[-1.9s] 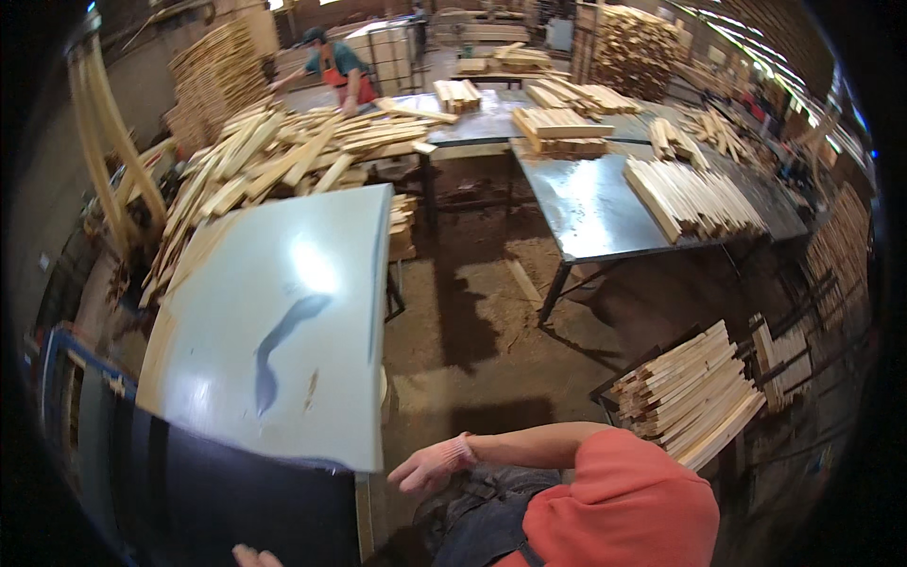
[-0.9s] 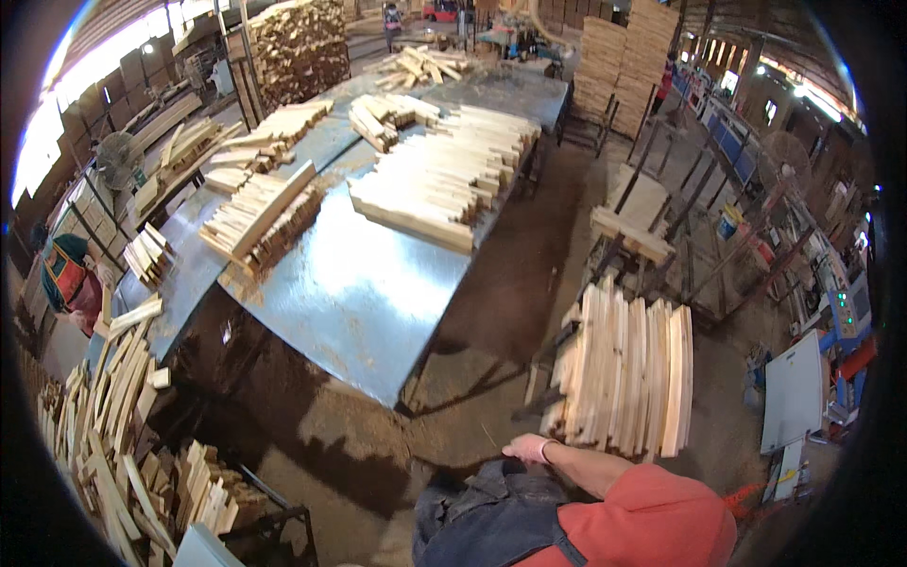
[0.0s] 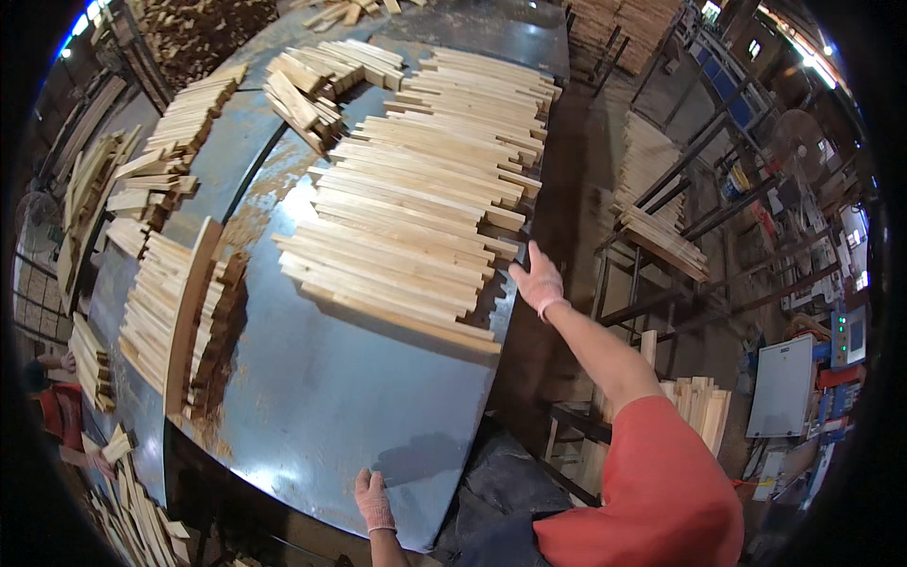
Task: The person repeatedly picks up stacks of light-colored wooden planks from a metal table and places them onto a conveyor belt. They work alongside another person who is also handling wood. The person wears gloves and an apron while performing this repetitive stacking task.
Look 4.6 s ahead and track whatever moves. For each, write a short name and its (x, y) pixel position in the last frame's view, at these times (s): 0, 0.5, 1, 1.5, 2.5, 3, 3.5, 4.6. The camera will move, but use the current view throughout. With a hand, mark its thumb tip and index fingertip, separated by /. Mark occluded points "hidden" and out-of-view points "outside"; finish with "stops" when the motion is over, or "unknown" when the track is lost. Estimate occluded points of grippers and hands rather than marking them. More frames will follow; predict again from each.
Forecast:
large bundle of pale wooden slats: (397, 252) (387, 254) (376, 282) (367, 291) (360, 410) outside outside hidden
left hand: (376, 472)/(367, 465) (376, 373)/(349, 371) (336, 365)/(325, 365) (322, 352)/(312, 357) (349, 491)/(340, 477) outside unknown
right hand: (513, 268)/(534, 242) (482, 199)/(496, 176) (488, 262)/(495, 254) (426, 210)/(422, 213) (422, 314)/(414, 320) (313, 555)/(299, 536) unknown

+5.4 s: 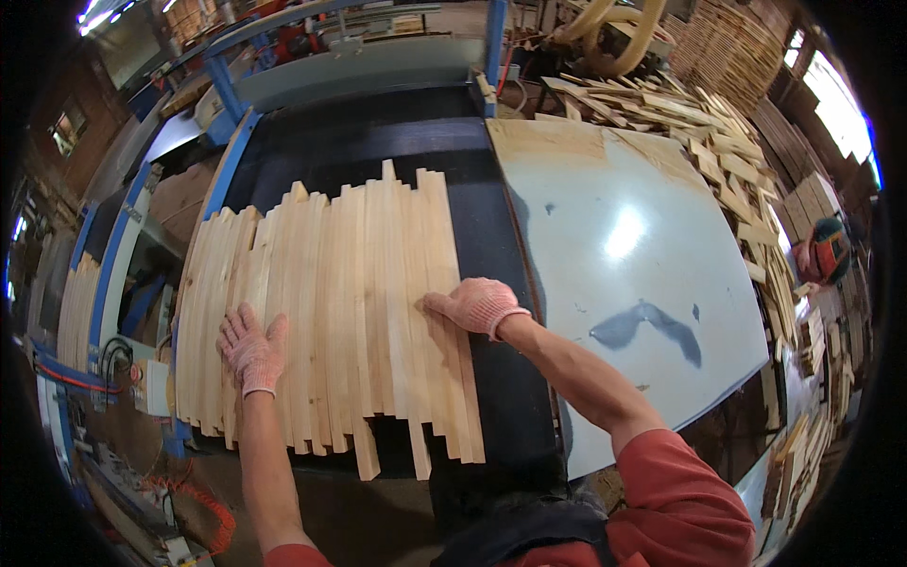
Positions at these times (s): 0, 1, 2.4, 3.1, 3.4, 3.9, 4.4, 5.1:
left hand: (280, 321)/(238, 305) (706, 468)/(705, 461) (767, 389)/(757, 385) (777, 366)/(774, 368) (762, 362)/(757, 365) (769, 358)/(768, 362) (806, 318)/(802, 304) (805, 349)/(802, 339)
right hand: (429, 299)/(464, 316) (695, 490)/(686, 480) (763, 442)/(759, 442) (788, 389)/(787, 393) (782, 395)/(782, 397) (811, 377)/(809, 380) (814, 367)/(810, 374) (813, 381)/(806, 391)

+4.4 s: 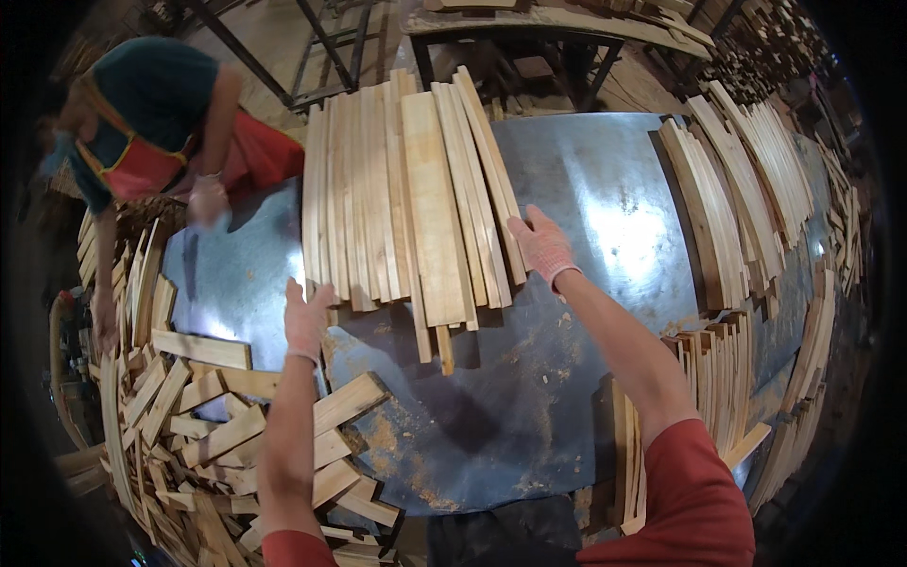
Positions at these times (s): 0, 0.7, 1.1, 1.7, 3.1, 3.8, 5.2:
bundle of narrow wooden slats: (408, 198) (452, 251) (471, 373) (481, 425) (482, 437) (493, 429) (493, 429)
wide flat wooden board: (434, 210) (497, 253) (514, 393) (520, 466) (396, 466) (391, 484) (510, 529)
left hand: (327, 286)/(291, 279) (415, 350)/(386, 337) (433, 470)/(408, 453) (429, 489)/(410, 475) (424, 493)/(419, 480) (399, 499)/(407, 484) (501, 545)/(509, 518)
right hand: (513, 221)/(527, 222) (558, 245)/(571, 259) (572, 386)/(595, 377) (542, 482)/(574, 453) (497, 528)/(528, 505) (405, 537)/(435, 497) outside/(536, 560)

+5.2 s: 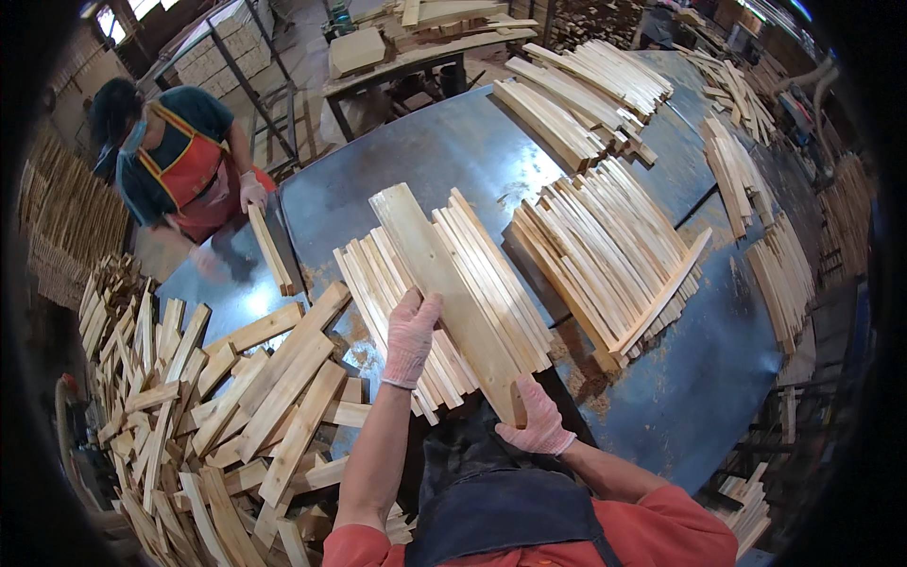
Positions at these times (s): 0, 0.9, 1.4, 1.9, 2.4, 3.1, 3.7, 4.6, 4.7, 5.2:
wide flat wooden board: (446, 298) (605, 274) (670, 286) (662, 294) stops
single pale wooden plank: hidden hidden (443, 297) (443, 297) (409, 348) (396, 503) (412, 401) (386, 334) (370, 316) (312, 376)
left hand: (436, 295)/(439, 285) (583, 367)/(577, 358) (632, 338)/(620, 336) (520, 323)/(508, 307) (437, 399)/(421, 389) (410, 495)/(407, 493) (447, 421)/(436, 405) (440, 371)/(415, 364) (429, 355)/(396, 351) (415, 383)/(366, 367)
right hand: (500, 427)/(520, 377) (563, 384)/(602, 352) (636, 338)/(637, 338) (579, 321)/(584, 304) (444, 386)/(436, 373) (463, 422)/(456, 402) (387, 279)/(383, 259) (359, 227)/(342, 213) (357, 224)/(336, 209) (223, 271)/(202, 228)

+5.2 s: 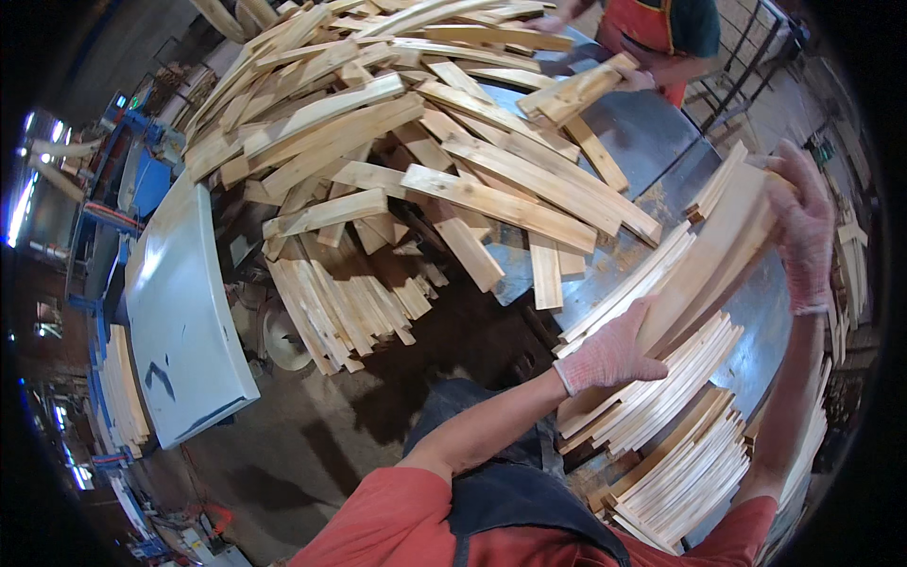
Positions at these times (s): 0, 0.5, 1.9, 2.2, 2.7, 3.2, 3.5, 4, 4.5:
bundle of narrow wooden slats: (652, 361) (652, 361) (652, 361) (652, 361) (648, 340) (661, 340) (652, 324) (428, 319) (206, 415)
single pale wooden plank: (687, 276) (400, 310) (341, 307) (328, 311) (328, 311) (328, 311) (328, 311) (328, 311) hidden
left hand: (659, 365)/(649, 305) (425, 331)/(422, 331) (405, 383)/(406, 376) (517, 325)/(516, 310) (614, 301)/(603, 275) (637, 322)/(630, 294) (616, 338)/(605, 288) (371, 413)/(329, 354) (213, 456)/(204, 438)
right hand: (772, 185)/(779, 144) (429, 402)/(448, 364) (368, 334)/(379, 318) (609, 361)/(633, 352) (689, 375)/(670, 396) (690, 379)/(670, 391) (687, 376)/(674, 393) (585, 299)/(575, 319) (220, 341)/(252, 340)

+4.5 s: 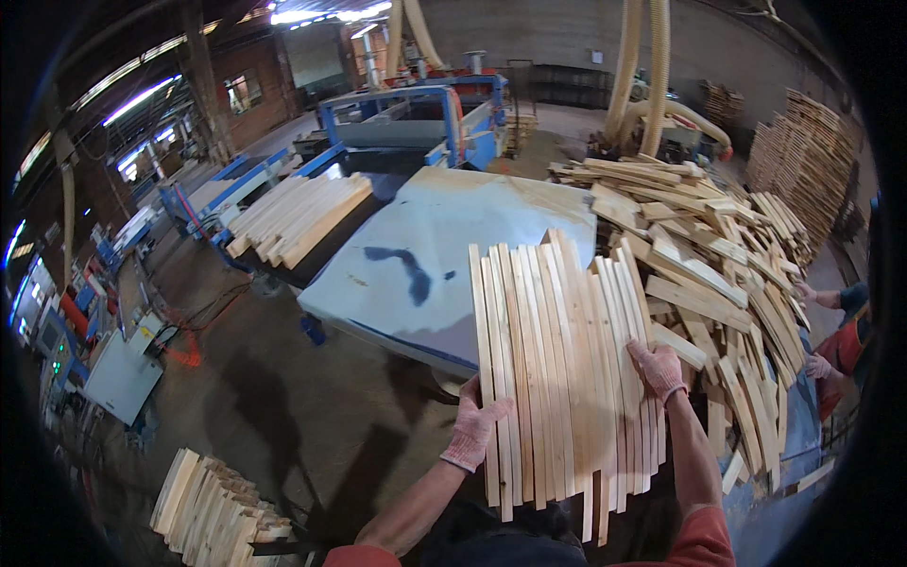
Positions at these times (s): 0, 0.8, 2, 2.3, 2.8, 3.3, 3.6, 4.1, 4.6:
bundle of narrow wooden slats: (564, 371) (464, 267) (369, 227) (371, 231) (375, 232) (377, 230) (387, 230) (393, 240) (393, 240)
left hand: (513, 402)/(497, 376) (436, 257)/(413, 247) (353, 233)/(356, 219) (350, 237)/(352, 221) (351, 238)/(353, 221) (270, 214)/(263, 199) (242, 213)/(232, 204) (237, 211)/(237, 207) (254, 245)/(266, 252)
right hand: (638, 345)/(646, 367) (512, 257)/(530, 276) (371, 212)/(387, 202) (372, 211)/(386, 201) (374, 215)/(392, 201) (358, 214)/(380, 214) (368, 219)/(381, 221) (376, 210)/(391, 216) (335, 225)/(355, 228)

